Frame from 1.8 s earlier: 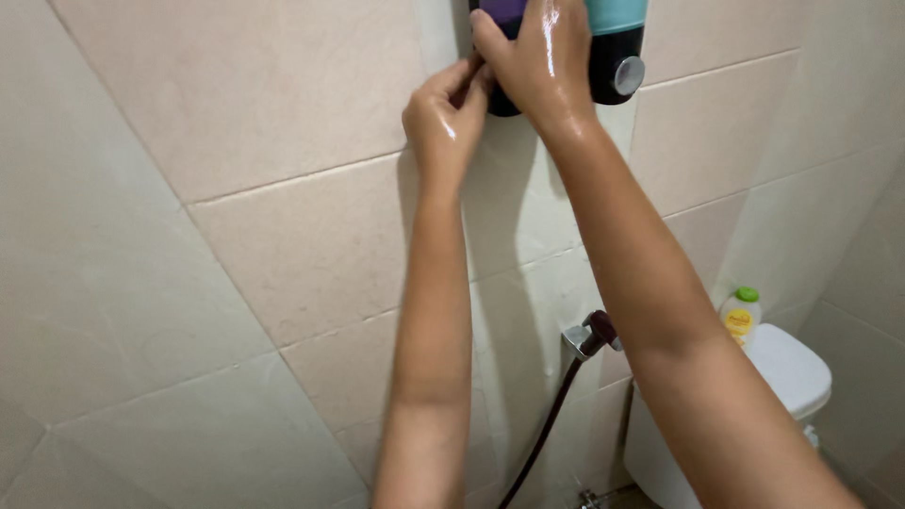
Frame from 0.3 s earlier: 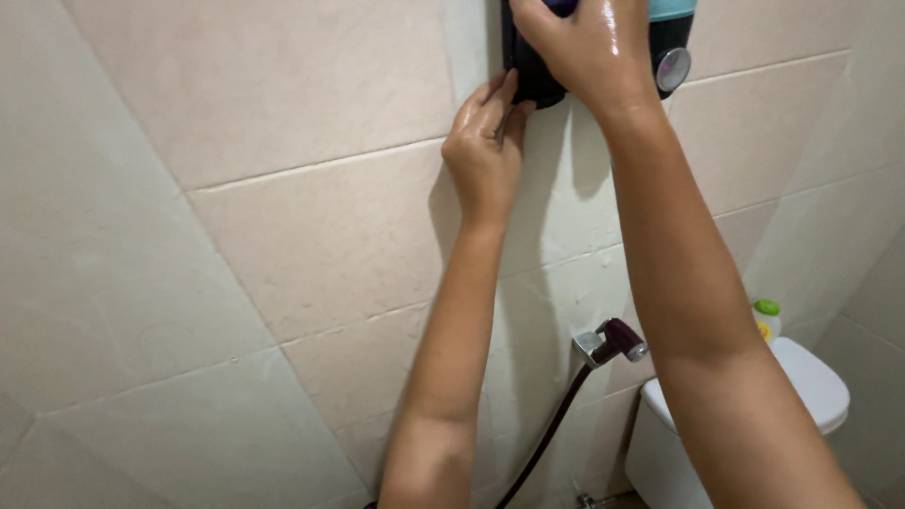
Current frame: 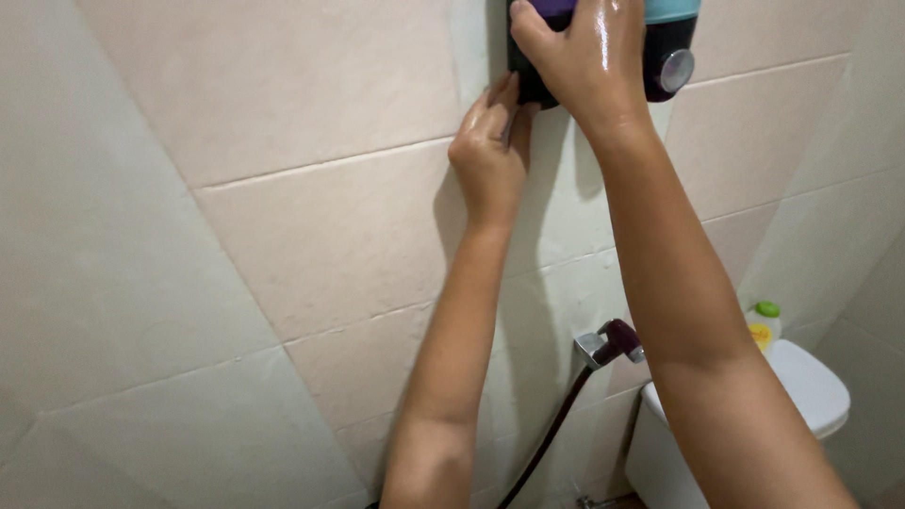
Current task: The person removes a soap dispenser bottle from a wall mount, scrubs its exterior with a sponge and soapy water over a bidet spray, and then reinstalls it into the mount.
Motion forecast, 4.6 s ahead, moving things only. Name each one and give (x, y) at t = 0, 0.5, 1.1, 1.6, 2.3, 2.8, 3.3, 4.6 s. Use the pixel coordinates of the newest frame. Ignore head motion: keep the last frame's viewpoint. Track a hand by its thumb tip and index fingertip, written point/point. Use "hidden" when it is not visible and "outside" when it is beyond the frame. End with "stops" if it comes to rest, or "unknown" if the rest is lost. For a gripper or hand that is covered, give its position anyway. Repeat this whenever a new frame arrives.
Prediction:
clear dispenser bottle with turquoise soap: (670, 21) (670, 21) (670, 21) (670, 21) (670, 21) (670, 21) (617, 5) (642, 185)
dispenser bottle with purple soap: (553, 11) (536, 26) (535, 37) (534, 38) (530, 14) (530, 14) (530, 14) hidden
left hand: (524, 104)/(519, 80) (514, 111)/(513, 78) (522, 115)/(512, 80) (505, 109)/(508, 82) (505, 111)/(505, 95) (551, 115)/(555, 106) (553, 116)/(557, 105) (619, 232)/(577, 172)
right hand: (524, 6)/(557, 19) (519, 29)/outside (520, 27)/(550, 38) (519, 34)/(554, 37) (518, 50)/outside (574, 37)/outside outside (587, 256)/(656, 213)

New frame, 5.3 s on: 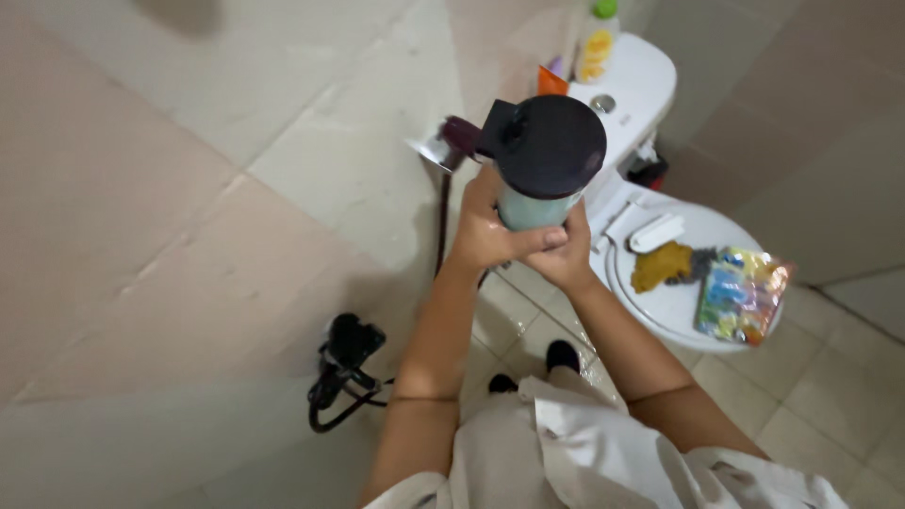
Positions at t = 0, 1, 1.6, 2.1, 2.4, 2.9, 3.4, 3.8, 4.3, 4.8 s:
clear dispenser bottle with turquoise soap: (543, 177) (655, 247) (658, 246) (666, 237) (685, 249) (625, 272) (610, 287) (586, 287) (561, 293) (588, 316)
yellow sponge cloth with steel wool scourer: (670, 264) (670, 264) (697, 288) (751, 252) (767, 180) (682, 238) (659, 267) (633, 279) (599, 281) (556, 284)
left hand: (558, 236)/(538, 166) (694, 271)/(675, 245) (693, 261)/(670, 241) (694, 263)/(668, 232) (697, 271)/(668, 224) (651, 295)/(618, 251) (631, 309)/(600, 267) (620, 308)/(583, 270) (590, 318)/(552, 279) (601, 359)/(581, 305)
right hand: (508, 244)/(549, 180) (671, 312)/(697, 295) (676, 295)/(718, 315) (735, 274)/(753, 259) (759, 222)/(764, 180) (661, 271)/(669, 254) (646, 292)/(651, 272) (624, 309)/(630, 290) (597, 308)/(601, 289) (583, 274)/(573, 269)

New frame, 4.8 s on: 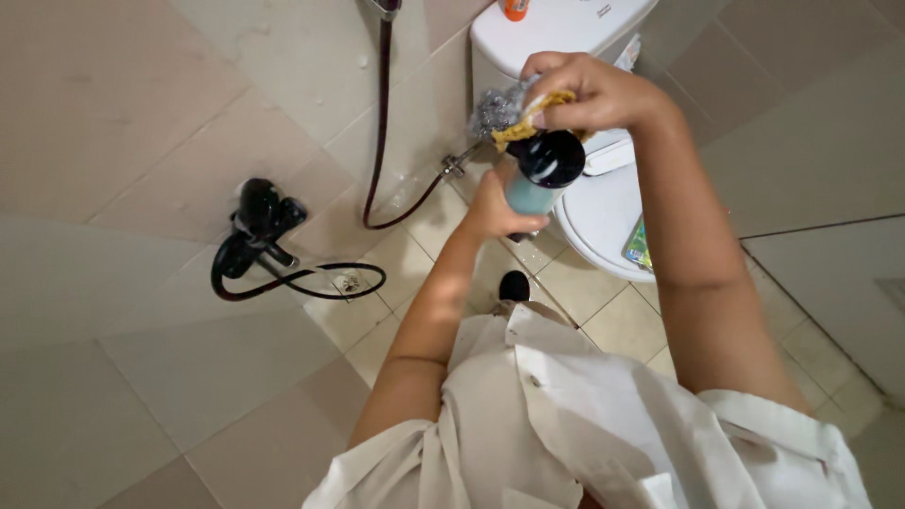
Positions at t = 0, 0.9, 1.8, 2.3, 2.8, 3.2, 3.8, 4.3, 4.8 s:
clear dispenser bottle with turquoise soap: (540, 175) (469, 95) (454, 128) (465, 103) (462, 123) (453, 119) (441, 127) (433, 97) (467, 119)
yellow sponge cloth with steel wool scourer: (515, 115) (482, 125) (494, 99) (513, 95) (505, 106) (489, 100) (502, 161) (493, 130) (529, 95)
left hand: (544, 218)/(536, 162) (464, 127)/(475, 107) (468, 156)/(457, 101) (478, 119)/(433, 79) (492, 143)/(459, 96) (477, 150)/(453, 92) (462, 149)/(428, 90) (464, 124)/(441, 101) (495, 176)/(484, 133)
right hand: (545, 116)/(535, 113) (484, 163)/(498, 135) (499, 108)/(479, 69) (498, 120)/(513, 72) (509, 83)/(489, 84) (507, 123)/(496, 96) (506, 144)/(477, 133) (488, 157)/(498, 112) (521, 96)/(514, 85)

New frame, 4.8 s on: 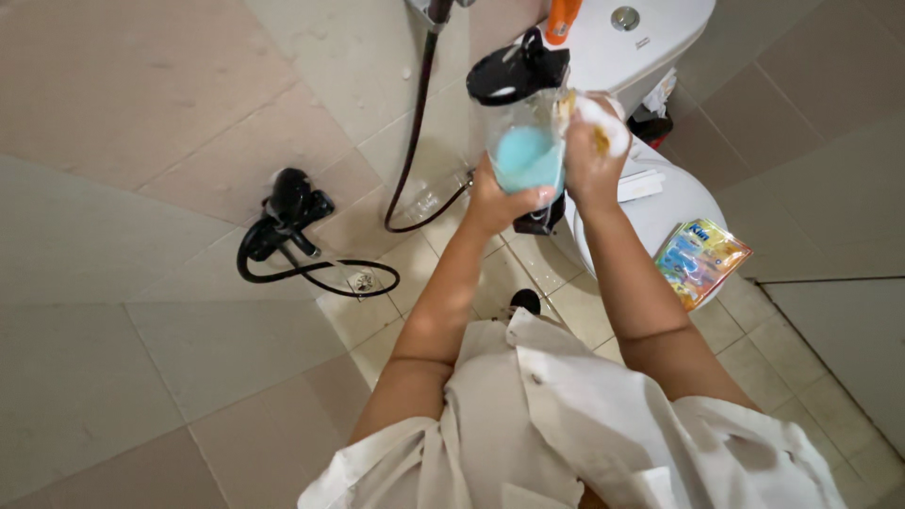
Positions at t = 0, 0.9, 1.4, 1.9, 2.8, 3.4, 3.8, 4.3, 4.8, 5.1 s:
clear dispenser bottle with turquoise soap: (523, 136) (504, 136) (466, 115) (491, 119) (517, 136) (515, 151) (510, 162) (540, 212) (533, 218) (526, 211)
yellow sponge cloth with steel wool scourer: (583, 120) (552, 122) (557, 155) (556, 129) (575, 139) (576, 134) (568, 146) (562, 167) (548, 170) (548, 165)
left hand: (543, 191)/(536, 150) (520, 179)/(517, 137) (515, 138)/(478, 103) (539, 147)/(505, 113) (538, 182)/(505, 117) (529, 173)/(488, 127) (527, 184)/(486, 143) (537, 232)/(530, 172) (529, 242)/(528, 184) (520, 240)/(516, 178)
right hand: (576, 120)/(571, 109) (561, 115)/(541, 100) (560, 167)/(569, 140) (554, 127)/(535, 116) (562, 152)/(582, 117) (562, 149)/(567, 111) (551, 165)/(555, 136) (590, 184)/(573, 170) (571, 186)/(550, 193) (567, 187)/(543, 182)

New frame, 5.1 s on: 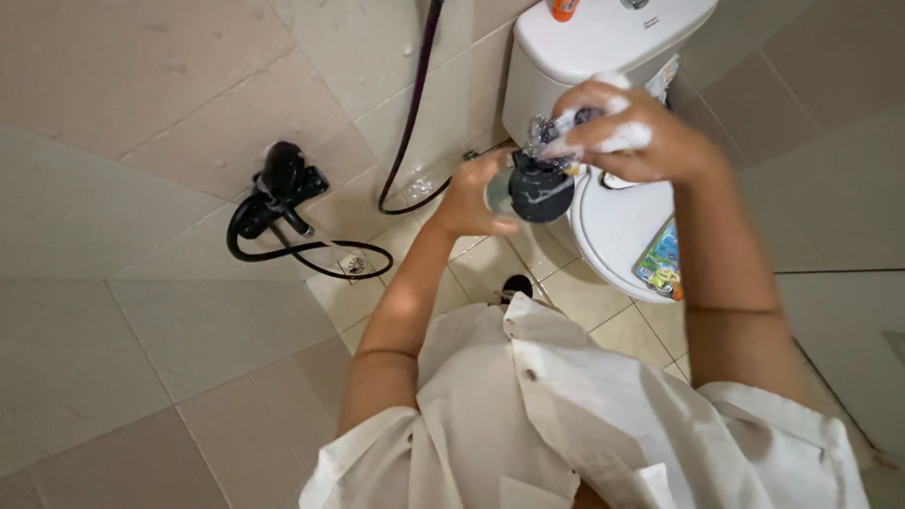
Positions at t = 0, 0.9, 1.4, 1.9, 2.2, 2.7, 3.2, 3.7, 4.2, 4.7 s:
clear dispenser bottle with turquoise soap: (527, 191) (459, 99) (460, 106) (459, 110) (445, 110) (444, 117) (443, 117) (450, 115) (440, 119) (455, 128)
yellow sponge cloth with steel wool scourer: (556, 141) (529, 134) (532, 136) (547, 161) (543, 170) (530, 155) (532, 158) (532, 167) (546, 147) (538, 165)
left hand: (520, 220)/(519, 155) (499, 107)/(453, 79) (499, 108)/(446, 83) (498, 112)/(448, 83) (476, 107)/(426, 85) (477, 99)/(419, 92) (477, 103)/(422, 95) (476, 102)/(425, 85) (476, 119)/(425, 88) (506, 132)/(459, 103)
right hand: (574, 165)/(550, 159) (515, 151)/(525, 138) (526, 136)/(533, 124) (541, 143)/(537, 140) (549, 139)/(539, 135) (512, 172)/(528, 155) (518, 174)/(527, 159) (521, 175)/(525, 171) (522, 167)/(547, 127) (524, 156)/(542, 138)

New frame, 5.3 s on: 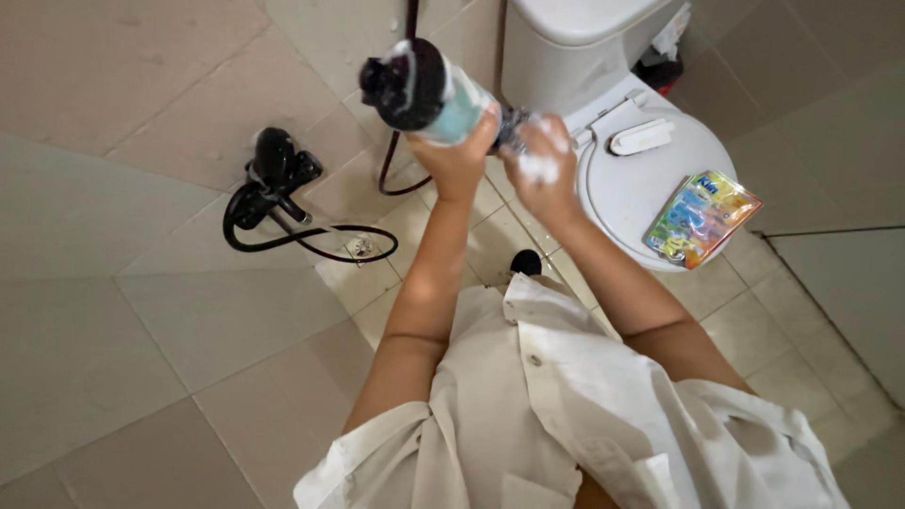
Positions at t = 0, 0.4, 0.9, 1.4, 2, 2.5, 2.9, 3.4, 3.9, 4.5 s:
clear dispenser bottle with turquoise soap: (443, 103) (442, 102) (447, 108) (446, 108) (437, 104) (439, 103) (444, 103) (469, 91) (565, 88) (629, 124)
yellow sponge cloth with steel wool scourer: (520, 134) (520, 138) (518, 155) (533, 118) (525, 133) (533, 147) (536, 140) (565, 136) (619, 133) (698, 100)
left hand: (489, 112)/(439, 89) (490, 110)/(434, 84) (491, 109)/(447, 87) (492, 104)/(450, 82) (480, 98)/(428, 82) (480, 96)/(429, 75) (477, 92)/(420, 69) (510, 90)/(468, 63) (595, 107)/(572, 71) (635, 123)/(629, 95)
right hand: (504, 151)/(516, 134) (517, 135)/(527, 125) (545, 116)/(529, 117) (523, 134)/(531, 104) (508, 156)/(513, 121) (552, 122)/(540, 118) (556, 124)/(547, 109) (578, 111)/(568, 101) (620, 116)/(623, 108) (696, 96)/(707, 93)

